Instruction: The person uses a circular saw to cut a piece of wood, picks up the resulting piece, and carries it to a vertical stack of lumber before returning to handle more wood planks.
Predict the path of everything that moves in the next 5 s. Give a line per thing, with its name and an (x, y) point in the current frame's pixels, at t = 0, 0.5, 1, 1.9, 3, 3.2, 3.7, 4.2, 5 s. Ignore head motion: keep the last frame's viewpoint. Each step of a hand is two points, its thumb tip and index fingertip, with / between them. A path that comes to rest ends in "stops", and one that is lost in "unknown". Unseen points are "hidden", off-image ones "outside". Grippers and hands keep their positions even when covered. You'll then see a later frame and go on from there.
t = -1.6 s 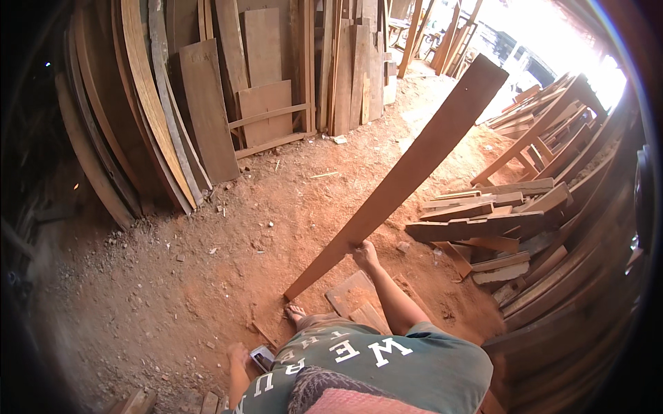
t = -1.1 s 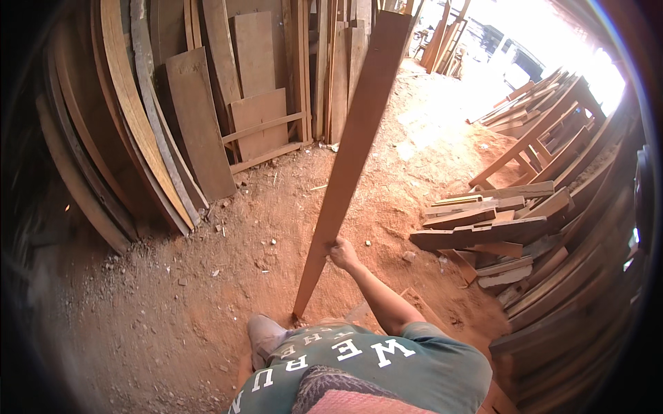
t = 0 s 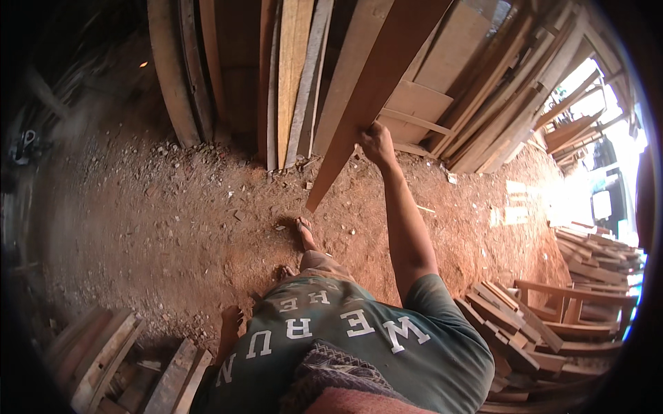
long reddish-brown cut plank: (371, 93) (340, 38) (296, 54) stops
left hand: (237, 305)/(237, 305) (248, 274)/(249, 274) (259, 275)/(255, 275) (257, 264)/(254, 266) (374, 312)/(368, 308) (392, 334)/(389, 326) (392, 358)/(400, 339) (391, 350)/(400, 330) outside
right hand: (358, 128)/(355, 124) (329, 75)/(327, 74) (310, 126)/(312, 126) (332, 276)/(335, 270) (329, 390)/(326, 387) (323, 400)/(321, 397) (273, 382)/(271, 380) outside outside

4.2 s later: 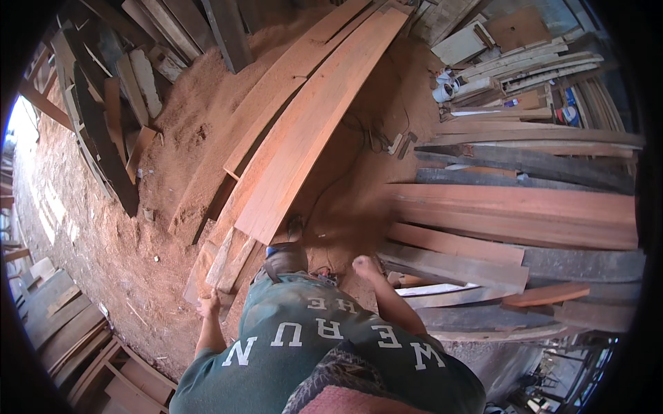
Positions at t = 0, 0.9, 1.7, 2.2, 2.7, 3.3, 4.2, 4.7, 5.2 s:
thick wide wooden beam: (316, 119) (316, 119) (316, 119) (316, 119) (342, 90) (346, 82) (337, 74) (339, 75) (342, 82)
left hand: (214, 289)/(197, 301) (270, 147)/(258, 150) (309, 87)/(296, 86) (290, 112)/(275, 123) (306, 128)/(317, 159) (308, 99)/(324, 128) (310, 76)/(325, 101) (310, 75)/(324, 103) (329, 91)/(333, 125)
right hand: (354, 263)/(355, 264) (395, 231)/(392, 233) (413, 117)/(411, 119) (377, 52)/(374, 47) (375, 69)/(351, 61) (368, 68)/(350, 59) (354, 38)/(344, 44) (355, 38)/(347, 40) (377, 41)/(357, 35)

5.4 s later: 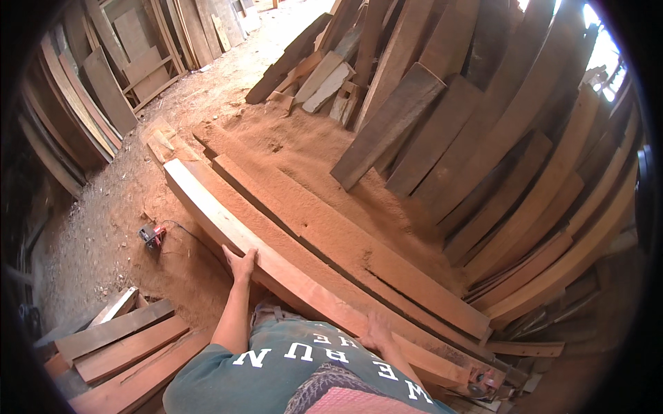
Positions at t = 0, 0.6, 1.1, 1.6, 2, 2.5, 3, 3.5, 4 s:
thick wide wooden beam: (300, 290) (294, 291) (280, 257) (274, 258) (316, 280) stops
left hand: (255, 249)/(222, 247) (253, 243)/(219, 247) (232, 205)/(204, 211) (231, 209)/(203, 213) (238, 293)/(236, 302) (314, 337)/(306, 327) (367, 375)/(371, 366) (446, 391)/(446, 384) (489, 381)/(481, 382)
right hand: (354, 338)/(369, 317) (359, 334)/(363, 325) (325, 313)/(338, 290) (329, 313)/(343, 288) (314, 341)/(327, 329) outside (358, 410)/(359, 408) outside (465, 407)/(467, 404)

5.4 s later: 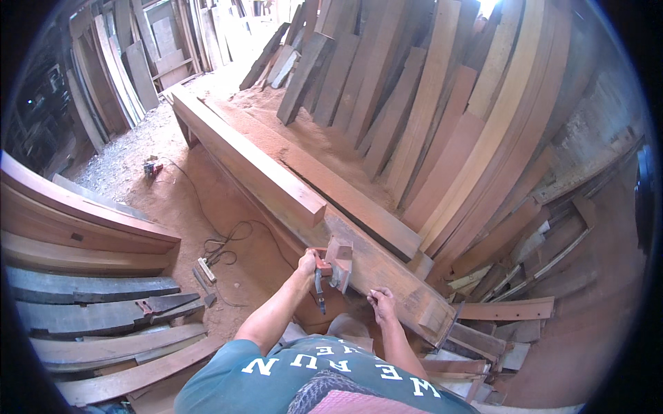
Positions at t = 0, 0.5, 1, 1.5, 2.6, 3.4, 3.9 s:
orange electric hand planer: (334, 265) (321, 264) (313, 279) (314, 279) (324, 263) (343, 237) (343, 230)
small pale wax stub: (370, 298) (337, 255) (325, 274) (331, 250) hidden hidden hidden
left hand: (313, 249)/(321, 252) (300, 266)/(313, 263) (291, 282)/(299, 278) (288, 285)/(298, 284) (305, 254)/(311, 252) (344, 247)/(339, 238) (287, 285)/(278, 284)
right hand: (373, 292)/(374, 288) (337, 255)/(337, 254) (330, 275)/(326, 273) (332, 250)/(332, 250) (346, 256)/(346, 254) (376, 275)/(377, 272) (375, 275)/(376, 271)

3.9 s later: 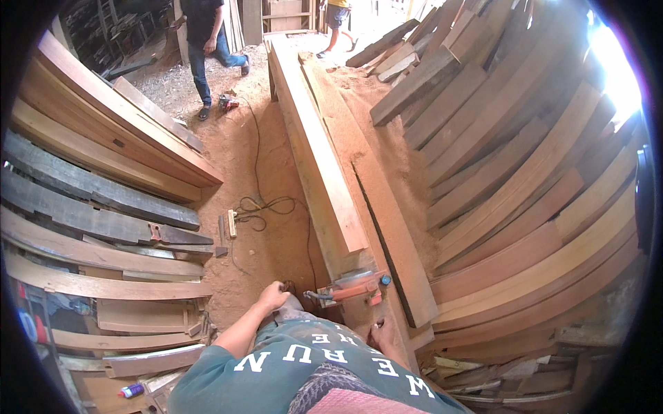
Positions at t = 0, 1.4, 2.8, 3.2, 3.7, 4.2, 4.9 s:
small pale wax stub: hidden (364, 211) (304, 186) (305, 184) (323, 156) stops
left hand: (289, 293)/(282, 286) (249, 238)/(247, 239) (236, 219)/(238, 221) (239, 211)/(238, 211) (237, 207)/(238, 209) stops
right hand: (374, 326)/(378, 323) (366, 213)/(373, 209) (306, 192)/(307, 190) (305, 189)/(306, 188) (324, 161)/(326, 160) stops

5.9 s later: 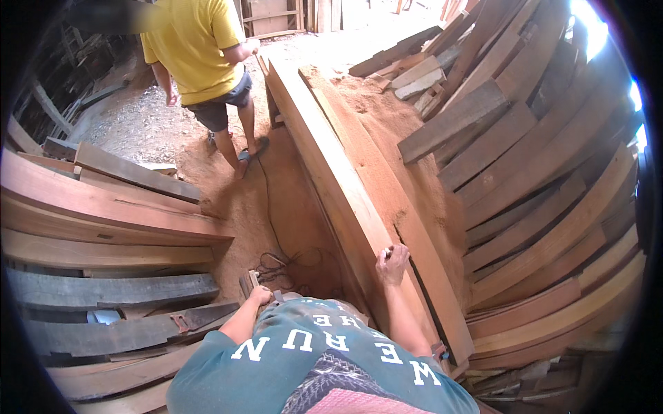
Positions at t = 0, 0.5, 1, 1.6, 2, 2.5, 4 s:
small pale wax stub: (390, 250) (387, 250) (388, 252) (388, 249) (391, 249) (373, 254) hidden
right hand: (384, 251)/(391, 249) (385, 251)/(392, 250) (385, 252)/(392, 252) (383, 249)/(391, 247) (386, 250)/(394, 247) (357, 307)/(333, 305) (372, 261)/(377, 237)

